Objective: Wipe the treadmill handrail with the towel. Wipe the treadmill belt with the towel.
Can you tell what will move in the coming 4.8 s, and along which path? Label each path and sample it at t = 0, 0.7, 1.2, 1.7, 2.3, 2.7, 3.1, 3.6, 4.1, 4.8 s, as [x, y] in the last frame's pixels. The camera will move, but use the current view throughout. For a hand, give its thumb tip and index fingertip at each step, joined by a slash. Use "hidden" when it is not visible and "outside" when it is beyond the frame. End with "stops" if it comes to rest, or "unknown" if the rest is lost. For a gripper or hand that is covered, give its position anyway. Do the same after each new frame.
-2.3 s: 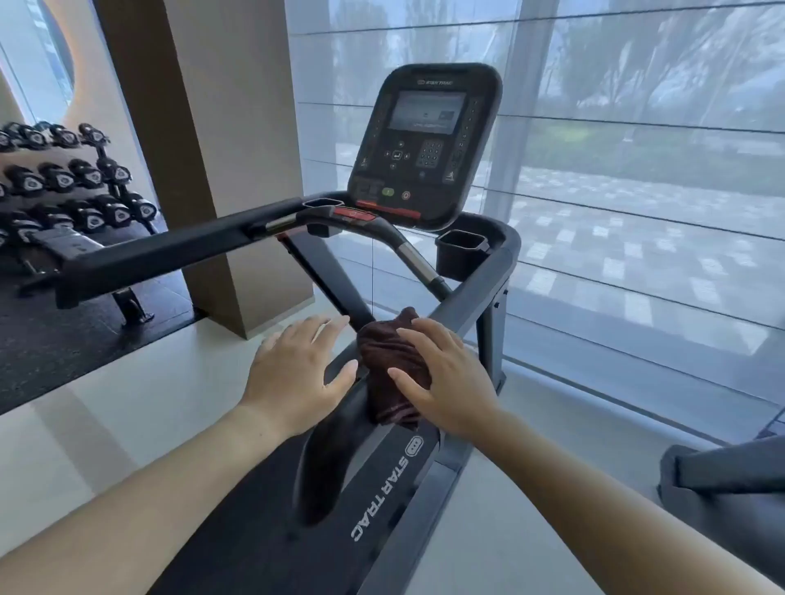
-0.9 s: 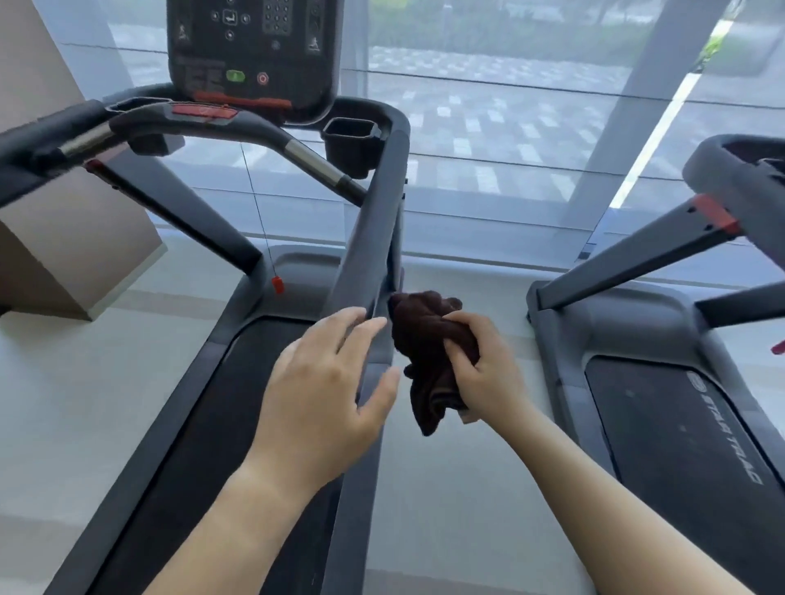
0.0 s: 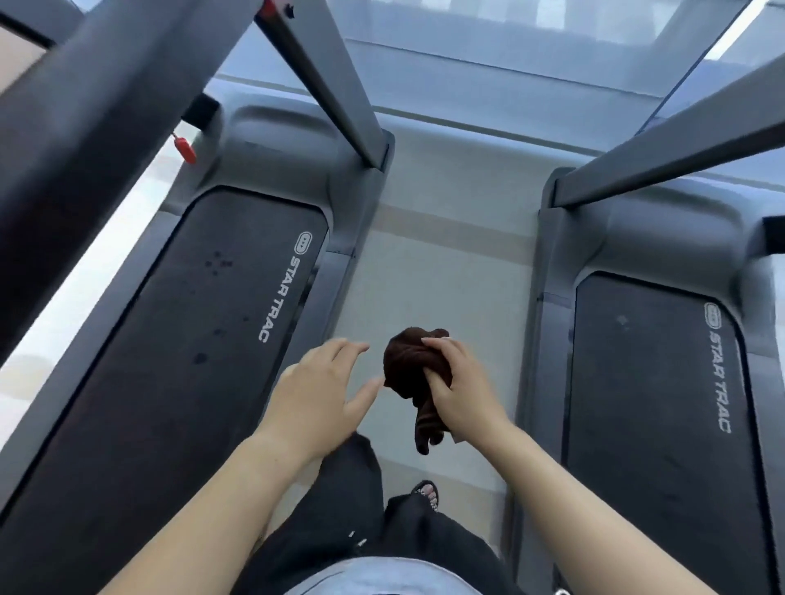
dark brown towel: [420, 374] [392, 229] [371, 241] [338, 263] [287, 254] [287, 257] [285, 255] [290, 231] [300, 232] [296, 221]
left hand: [378, 373]/[370, 334] [362, 218]/[354, 205] [352, 242]/[345, 234] [317, 269]/[310, 261] [280, 272]/[274, 263] [277, 276]/[266, 265] [275, 271]/[264, 262] [287, 242]/[274, 237] [298, 254]/[289, 245] [292, 238]/[278, 229]
right hand: [427, 369]/[421, 339] [399, 222]/[393, 206] [376, 235]/[370, 225] [337, 254]/[330, 250] [288, 257]/[282, 246] [283, 265]/[275, 248] [280, 261]/[271, 251] [291, 236]/[282, 225] [301, 240]/[291, 226] [294, 231]/[287, 218]

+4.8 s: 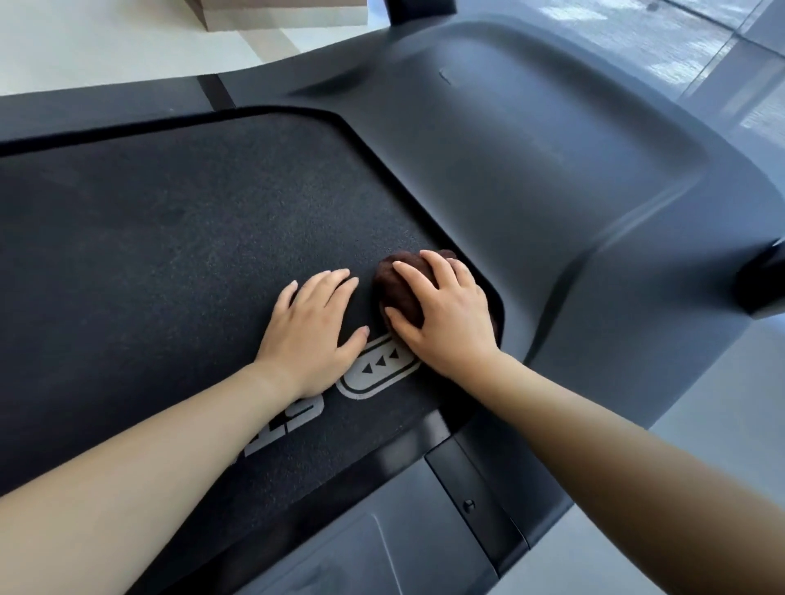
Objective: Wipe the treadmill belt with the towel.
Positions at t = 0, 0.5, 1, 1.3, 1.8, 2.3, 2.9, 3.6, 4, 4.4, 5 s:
dark brown towel: [415, 291] [409, 305] [358, 245] [330, 201] [306, 143] [300, 183] [257, 131] [227, 245] [198, 274] [189, 238] [204, 151]
left hand: [364, 324]/[354, 274] [349, 321]/[343, 277] [318, 259]/[308, 220] [277, 201]/[261, 173] [274, 193]/[262, 162] [255, 194]/[247, 164] [226, 189]/[225, 162] [160, 268]/[161, 232] [135, 302]/[138, 259] [136, 276]/[130, 237] [152, 192]/[143, 165]
right hand: [388, 310]/[400, 265] [394, 332]/[398, 290] [339, 255]/[344, 217] [311, 205]/[318, 173] [288, 146]/[295, 120] [286, 199]/[289, 165] [240, 132]/[246, 108] [208, 263]/[215, 223] [178, 297]/[194, 248] [169, 252]/[179, 213] [183, 152]/[191, 121]

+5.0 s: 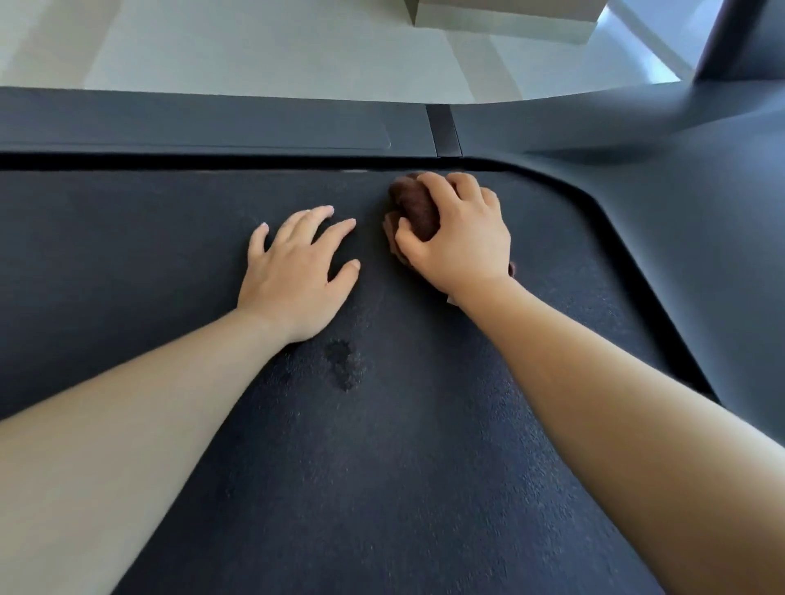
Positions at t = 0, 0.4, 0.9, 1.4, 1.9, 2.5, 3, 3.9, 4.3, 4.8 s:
dark brown towel: [424, 218] [430, 187] [385, 382] [342, 448] outside [304, 499] [299, 420] [311, 225] [286, 419] [258, 322]
left hand: [352, 260]/[349, 218] [352, 258]/[351, 217] [310, 368]/[312, 306] [240, 554]/[250, 455] outside/[265, 546] outside/[199, 570] [190, 469]/[206, 390] [220, 360]/[241, 298] [186, 404]/[201, 337] [157, 355]/[174, 294]
right hand: [402, 218]/[421, 176] [412, 189]/[426, 157] [359, 408]/[381, 342] [310, 469]/[335, 391] outside [272, 532]/[296, 439] [269, 443]/[297, 364] [288, 237]/[307, 190] [262, 458]/[282, 376] [226, 337]/[249, 275]

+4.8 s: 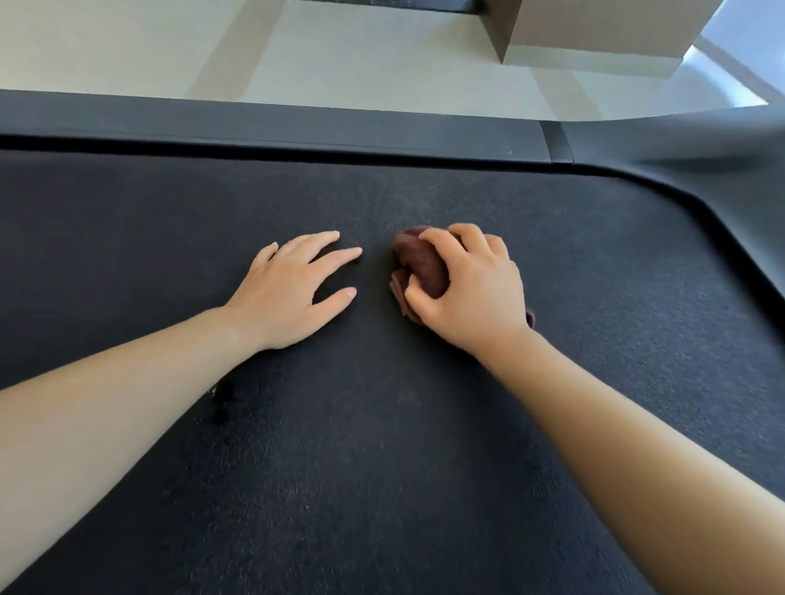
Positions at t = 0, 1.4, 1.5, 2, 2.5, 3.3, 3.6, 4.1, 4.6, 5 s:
dark brown towel: [428, 270] [372, 522] [362, 508] outside [301, 399] [317, 314] [341, 214] [324, 210] [240, 353] [179, 413]
left hand: [350, 289]/[357, 248] [227, 568]/[259, 467] [225, 566]/[257, 466] [218, 560]/[258, 466] [178, 497]/[194, 414] [237, 329]/[248, 277] [246, 257]/[243, 218] [247, 257]/[244, 217] [146, 380]/[170, 325] [71, 443]/[107, 375]
right hand: [410, 276]/[421, 235] [355, 564]/[348, 470] [346, 551]/[343, 459] outside [269, 410]/[301, 351] [283, 327]/[317, 277] [311, 213]/[346, 179] [301, 216]/[328, 179] [213, 368]/[240, 309] [145, 445]/[184, 370]

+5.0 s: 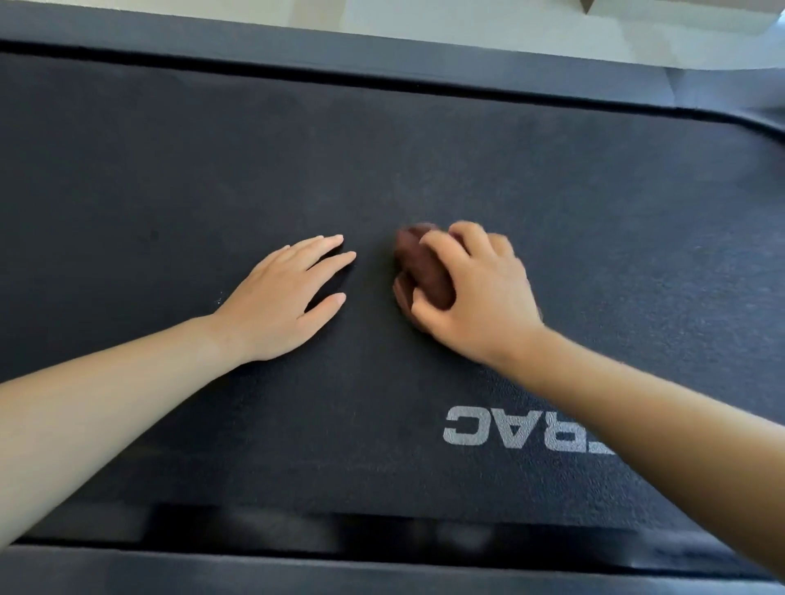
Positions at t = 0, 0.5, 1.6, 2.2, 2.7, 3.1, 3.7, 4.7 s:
dark brown towel: [429, 272] [424, 227] [421, 158] [363, 389] [342, 393] [338, 259] [338, 226] [371, 106]
left hand: [338, 294]/[350, 250] [351, 245]/[355, 206] [379, 163]/[380, 135] [262, 358]/[282, 306] [284, 276]/[287, 233] [272, 271]/[277, 226] [266, 213]/[265, 173] [303, 140]/[305, 110]
right hand: [414, 289]/[424, 244] [404, 239]/[418, 199] [405, 164]/[422, 125] [349, 428]/[348, 360] [323, 427]/[335, 359] [315, 269]/[339, 229] [313, 235]/[337, 196] [349, 106]/[379, 83]

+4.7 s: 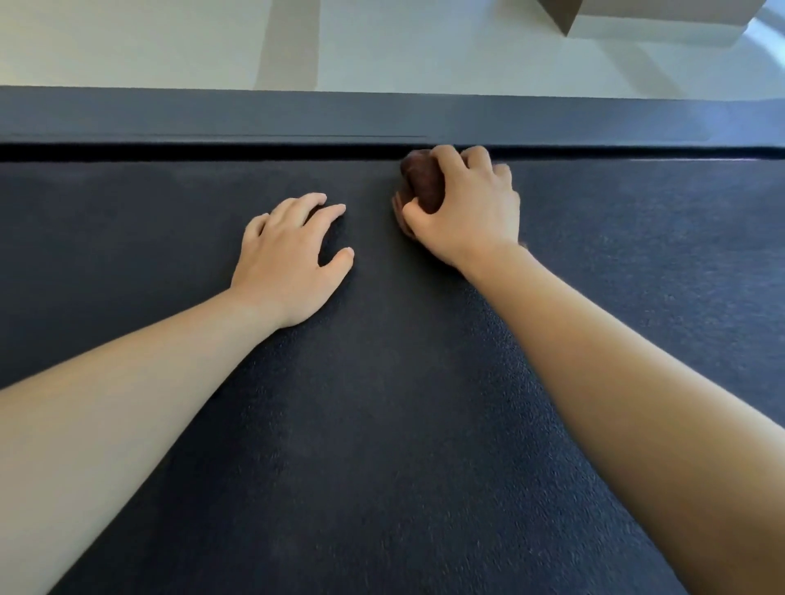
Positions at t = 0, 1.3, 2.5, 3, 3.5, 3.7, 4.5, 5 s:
dark brown towel: [428, 190] [366, 171] outside outside outside [153, 507] [219, 201] [213, 221]
left hand: [346, 245]/[339, 202] [286, 245]/[295, 204] outside/[192, 513] outside/[132, 542] [77, 531]/[94, 427] [114, 425]/[136, 350] [138, 267]/[156, 221] [139, 263]/[158, 222]
right hand: [403, 196]/[433, 159] [343, 173]/[369, 138] outside outside outside/[152, 542] [103, 545]/[167, 442] [187, 206]/[224, 164] [177, 228]/[216, 179]

